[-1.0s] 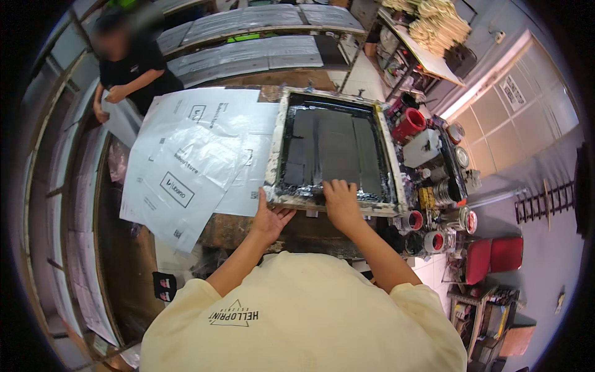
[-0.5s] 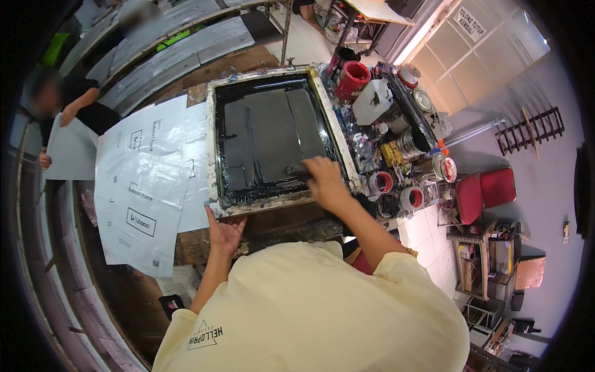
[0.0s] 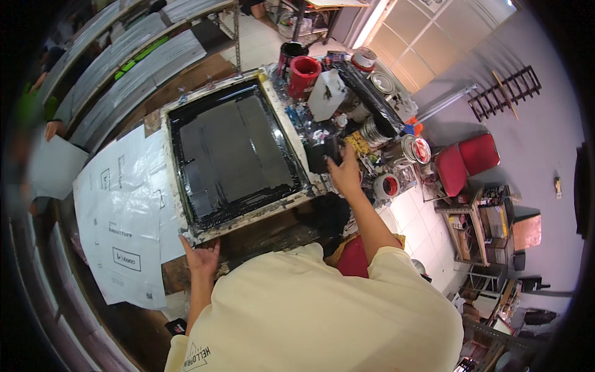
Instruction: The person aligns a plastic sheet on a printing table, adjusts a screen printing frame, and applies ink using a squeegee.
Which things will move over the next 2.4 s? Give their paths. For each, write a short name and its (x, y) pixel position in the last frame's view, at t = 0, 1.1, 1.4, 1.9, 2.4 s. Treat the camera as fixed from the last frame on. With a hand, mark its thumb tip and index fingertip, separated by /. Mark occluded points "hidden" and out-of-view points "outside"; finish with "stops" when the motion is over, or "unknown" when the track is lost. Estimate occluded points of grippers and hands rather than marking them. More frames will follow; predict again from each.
black ink-covered squeegee: (323, 155) (413, 148) stops
left hand: (178, 235)/(199, 227) (172, 235)/(190, 230) (173, 236)/(190, 231) (180, 236)/(199, 227) (192, 232)/(212, 227)
right hand: (329, 160)/(338, 143) (421, 141)/(430, 139) (373, 169)/(378, 162) (328, 200)/(326, 193) (332, 179)/(328, 170)

